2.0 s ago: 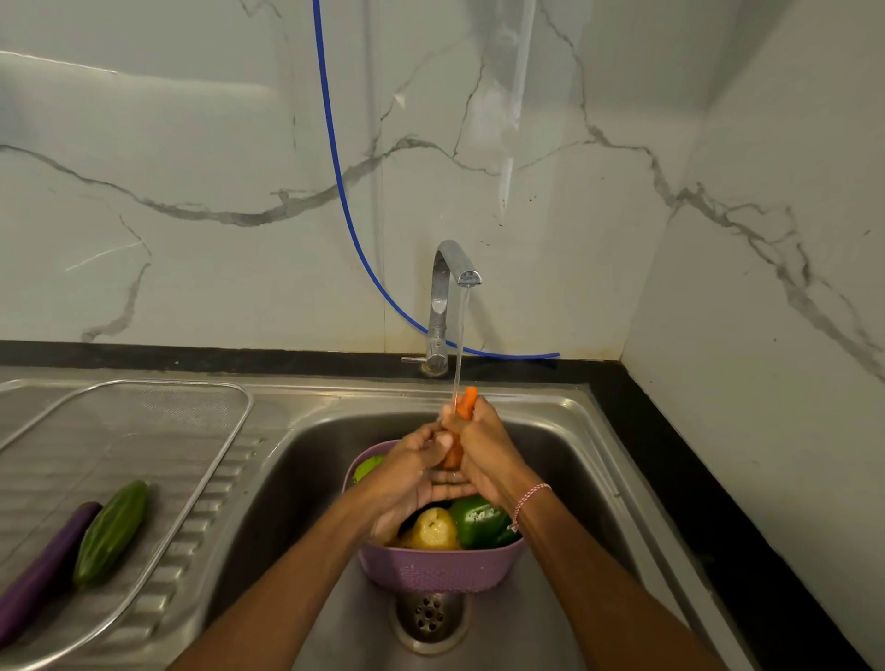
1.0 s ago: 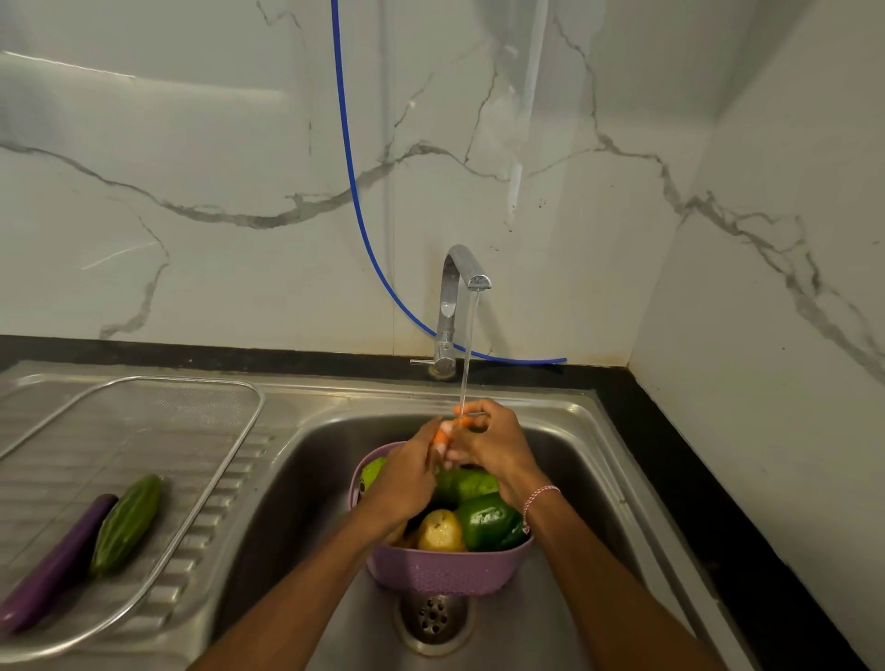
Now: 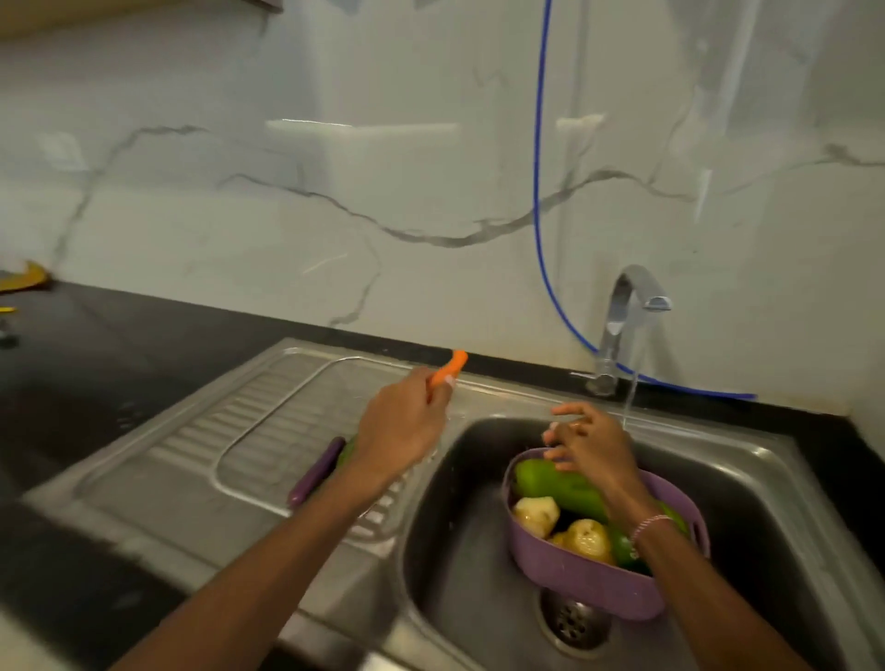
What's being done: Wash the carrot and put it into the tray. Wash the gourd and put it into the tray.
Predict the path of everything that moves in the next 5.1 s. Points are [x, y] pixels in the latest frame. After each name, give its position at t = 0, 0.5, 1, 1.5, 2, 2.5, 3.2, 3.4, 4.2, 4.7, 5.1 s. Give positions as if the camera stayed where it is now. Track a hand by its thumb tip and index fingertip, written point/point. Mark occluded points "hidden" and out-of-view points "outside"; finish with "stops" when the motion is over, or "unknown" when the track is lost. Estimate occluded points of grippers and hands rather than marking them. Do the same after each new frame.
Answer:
orange carrot: [440, 378] [358, 488] stops
long light green bottle gourd: [581, 494] [581, 494] [582, 496] [582, 496] [582, 496] [579, 458] [570, 451] [544, 485] [552, 462] [552, 452] [559, 438]
left hand: [450, 377]/[437, 399] [385, 447]/[354, 448] [559, 478]/[539, 467] [536, 466]/[537, 456] [533, 460]/[531, 454] [557, 430]/[544, 434] [593, 475]/[569, 430] [576, 499]/[575, 486] [616, 475]/[588, 442] [614, 463]/[589, 418] [591, 457]/[582, 407]
right hand: [558, 428]/[550, 415] [538, 436]/[532, 420] [600, 500]/[617, 487] [607, 505]/[631, 485] [608, 513]/[624, 482] [613, 472]/[625, 432] [584, 401]/[604, 397] [587, 404]/[591, 402] [607, 391]/[602, 396] [604, 395]/[606, 396] [616, 387]/[614, 386]

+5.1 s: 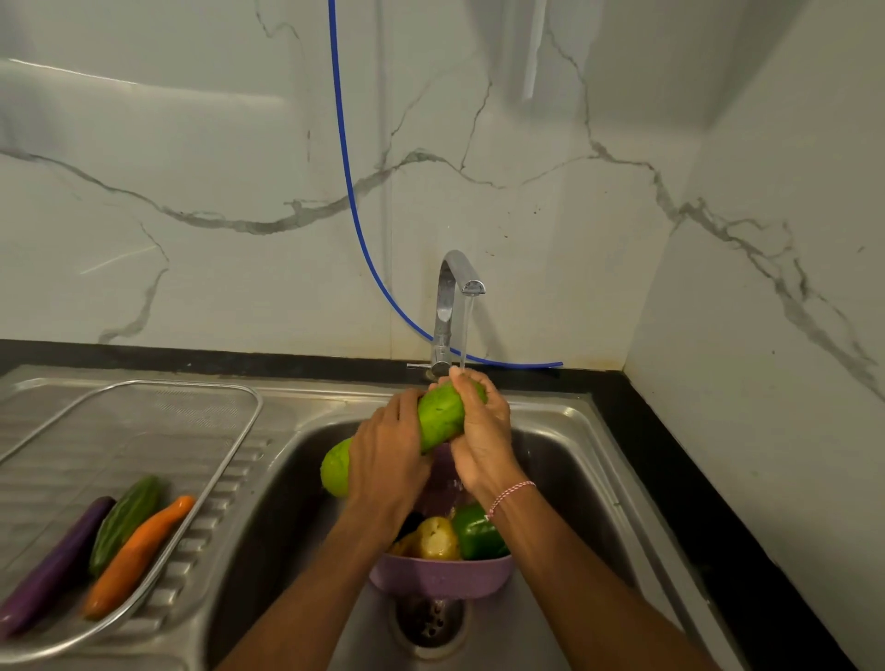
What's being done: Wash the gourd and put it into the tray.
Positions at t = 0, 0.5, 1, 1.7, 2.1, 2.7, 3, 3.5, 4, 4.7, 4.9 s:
long light green bottle gourd: [404, 434] [395, 468] [396, 459] [380, 448] [386, 454] [413, 440] [427, 441] [433, 445] [440, 434] [449, 416] [449, 425]
left hand: [433, 450]/[421, 400] [436, 465]/[428, 455] [456, 441]/[425, 404] [423, 463]/[432, 416] [430, 463]/[431, 427] [446, 460]/[434, 430] [440, 467]/[419, 432] [424, 467]/[426, 431] [446, 464]/[429, 418] [465, 435]/[442, 414] [468, 463]/[434, 419]
right hand: [450, 375]/[448, 374] [445, 373]/[445, 376] [446, 366]/[440, 383] [457, 397]/[463, 426] [445, 405]/[454, 429] [450, 409]/[457, 423] [433, 433]/[455, 424] [452, 486]/[450, 456] [454, 460]/[455, 415] [482, 401]/[525, 362] [432, 392]/[456, 392]

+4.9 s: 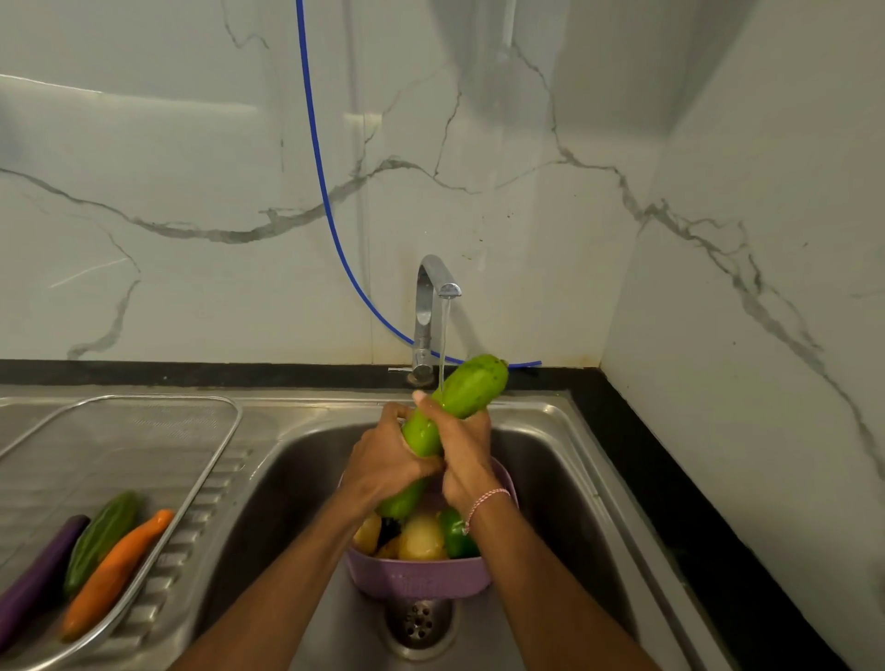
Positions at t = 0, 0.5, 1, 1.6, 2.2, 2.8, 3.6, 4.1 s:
long light green bottle gourd: [431, 426] [441, 418] [461, 412] [461, 411] [464, 405] [465, 397] [401, 415] [396, 416]
left hand: [451, 463]/[417, 421] [449, 460]/[433, 430] [446, 426]/[429, 432] [411, 411]/[413, 422] [401, 408]/[405, 426] [400, 408]/[407, 426] [422, 397]/[406, 405] [401, 394]/[403, 406]
right hand: [414, 395]/[438, 393] [422, 400]/[435, 404] [442, 394]/[451, 395] [434, 393]/[440, 397] [428, 391]/[432, 395] [425, 393]/[429, 404] [401, 454]/[418, 408] [395, 454]/[410, 399]

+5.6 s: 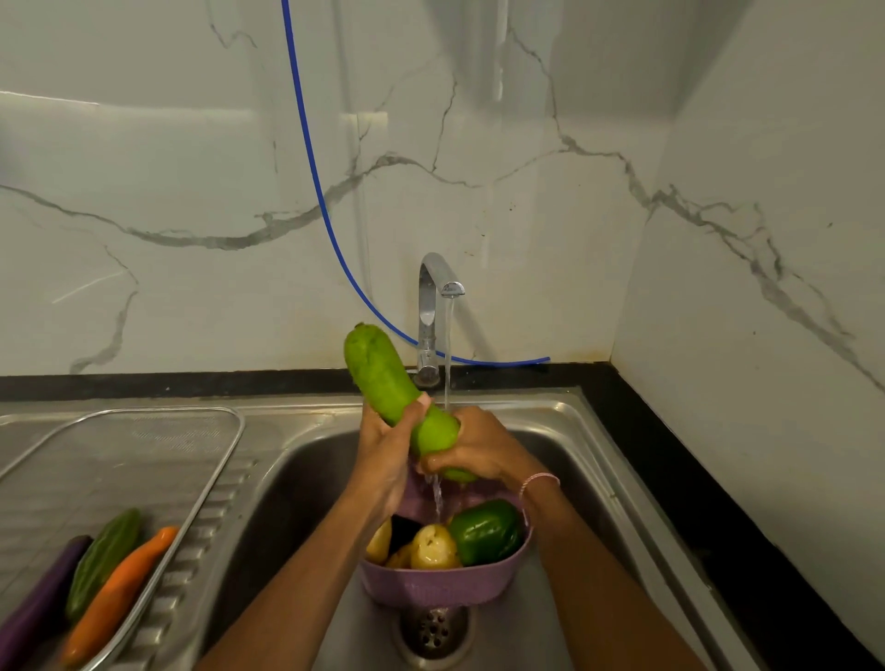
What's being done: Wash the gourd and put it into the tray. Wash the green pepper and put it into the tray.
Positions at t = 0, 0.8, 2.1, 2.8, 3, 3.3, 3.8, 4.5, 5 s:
long light green bottle gourd: [404, 404] [378, 422] [376, 412] [352, 428] [292, 415] [131, 453] [39, 524] [19, 534] [19, 534]
left hand: [430, 401]/[408, 390] [395, 399]/[381, 408] [391, 397]/[361, 400] [384, 415]/[342, 403] [330, 400]/[277, 394] [172, 435]/[112, 439] [56, 508]/outside [198, 454]/[201, 445] [416, 482]/[421, 488]
right hand: [421, 471]/[429, 441] [392, 428]/[413, 425] [443, 402]/[431, 414] [394, 413]/[398, 436] [318, 395]/[313, 390] [172, 436]/[156, 422] [89, 495]/[99, 503] [275, 455]/[254, 459] [462, 563]/[459, 512]

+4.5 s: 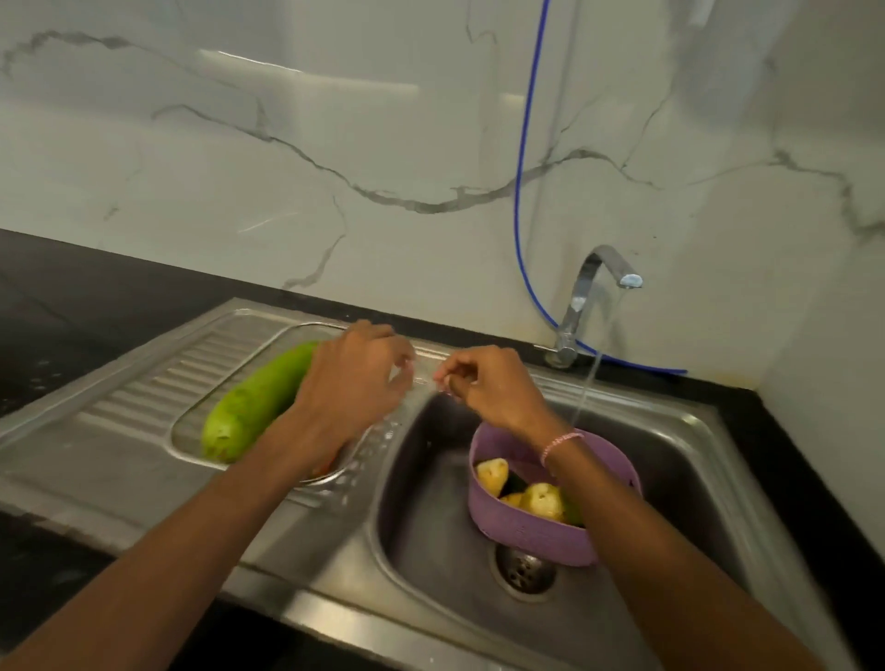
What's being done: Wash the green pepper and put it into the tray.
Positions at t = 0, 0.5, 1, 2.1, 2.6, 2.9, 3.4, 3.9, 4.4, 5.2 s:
green bell pepper: [573, 509] [592, 498] [572, 419] [568, 421] [556, 413] [570, 425] [561, 404] [563, 409] [545, 408] [552, 409]
left hand: [411, 364]/[409, 359] [541, 443]/[543, 450] [569, 407]/[558, 385] [565, 398]/[570, 385] [529, 386]/[541, 396] [554, 400]/[563, 394] [541, 385]/[541, 372] [550, 388]/[559, 379] [519, 390]/[539, 396] [545, 387]/[534, 396]
right hand: [449, 383]/[435, 381] [574, 520]/[573, 481] [574, 397]/[573, 385] [580, 385]/[579, 396] [548, 403]/[558, 382] [589, 394]/[581, 399] [559, 387]/[565, 375] [565, 389]/[572, 386] [542, 408]/[552, 379] [559, 401]/[556, 378]

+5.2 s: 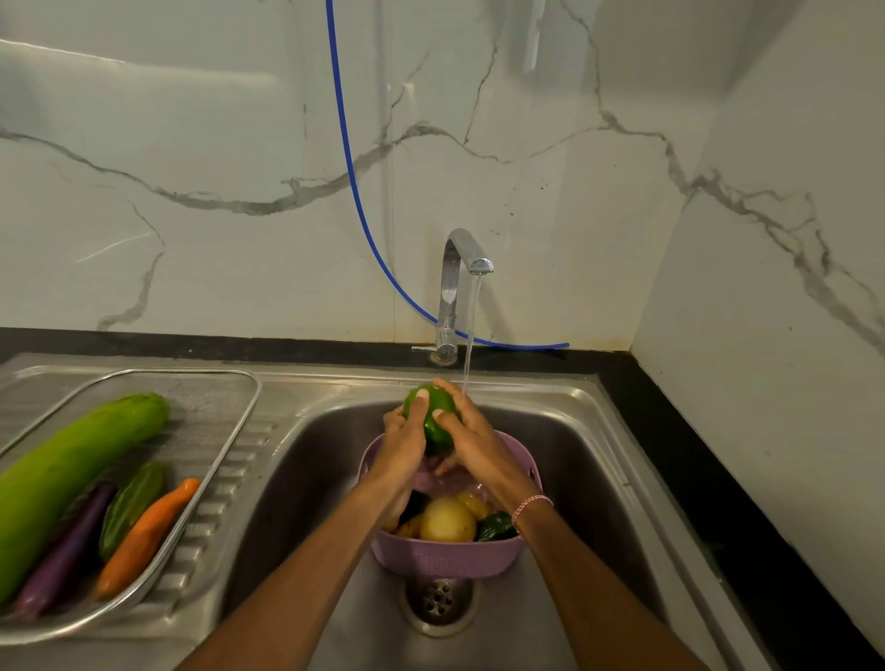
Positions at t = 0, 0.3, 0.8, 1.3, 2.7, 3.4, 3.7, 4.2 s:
green bell pepper: [433, 418] [438, 423] [428, 413] [452, 440] [446, 433] [443, 428] [456, 429] [434, 415]
left hand: [423, 394]/[417, 404] [431, 401]/[422, 410] [400, 395]/[424, 405] [446, 413]/[440, 392] [424, 403]/[443, 410] [438, 398]/[436, 386] [466, 411]/[454, 392] [434, 393]/[423, 388]
right hand: [440, 406]/[435, 380] [447, 404]/[446, 394] [420, 409]/[434, 378] [465, 392]/[460, 402] [454, 391]/[447, 405] [450, 395]/[433, 397] [458, 397]/[446, 402] [447, 403]/[445, 382]

